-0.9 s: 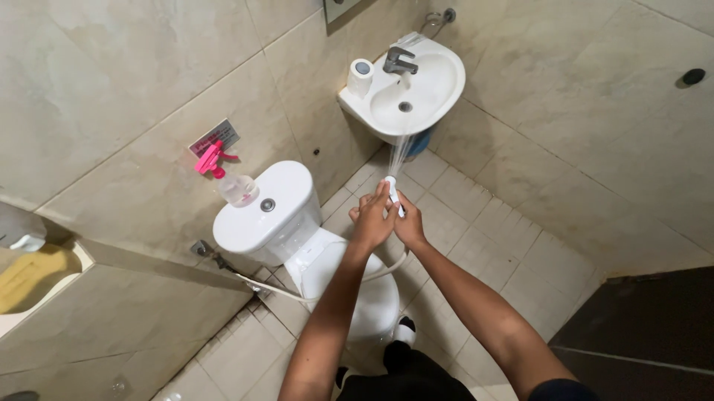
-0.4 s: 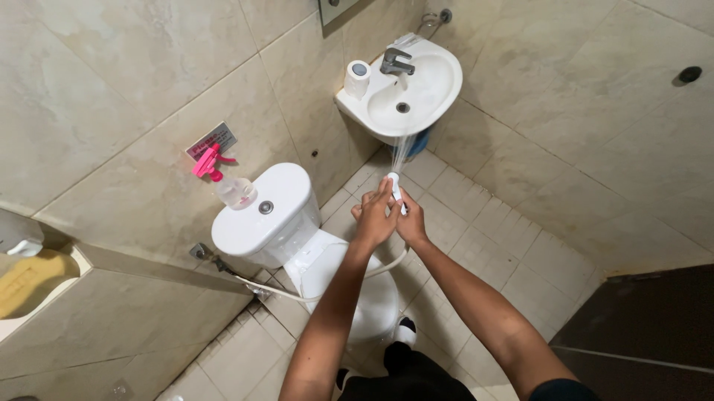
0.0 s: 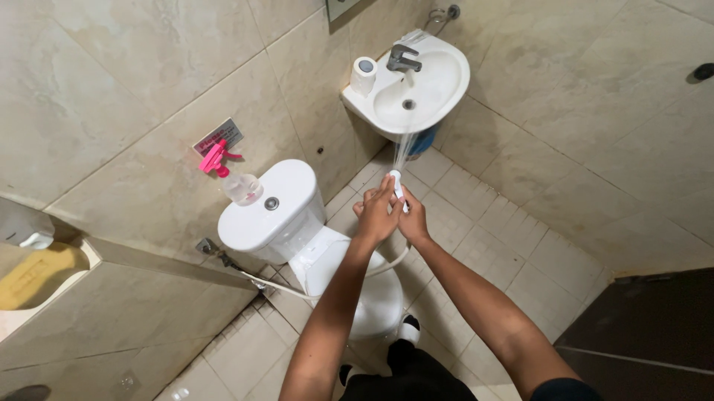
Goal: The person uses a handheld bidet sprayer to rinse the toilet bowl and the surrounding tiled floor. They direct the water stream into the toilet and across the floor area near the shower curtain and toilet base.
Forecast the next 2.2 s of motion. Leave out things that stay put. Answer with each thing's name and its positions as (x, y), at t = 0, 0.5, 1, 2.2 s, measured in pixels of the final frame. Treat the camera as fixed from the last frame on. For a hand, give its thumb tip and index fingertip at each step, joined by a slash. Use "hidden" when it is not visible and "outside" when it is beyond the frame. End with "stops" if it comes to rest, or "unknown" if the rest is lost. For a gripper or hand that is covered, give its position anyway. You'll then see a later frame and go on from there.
white handheld bidet sprayer: (398, 188) (370, 211) (336, 231) (308, 256)
left hand: (402, 202)/(393, 178) (375, 222)/(364, 200) (341, 245)/(327, 223) (320, 260)/(294, 257)
right hand: (389, 197)/(392, 183) (364, 219)/(361, 216) (333, 241)/(328, 230) (314, 263)/(302, 258)

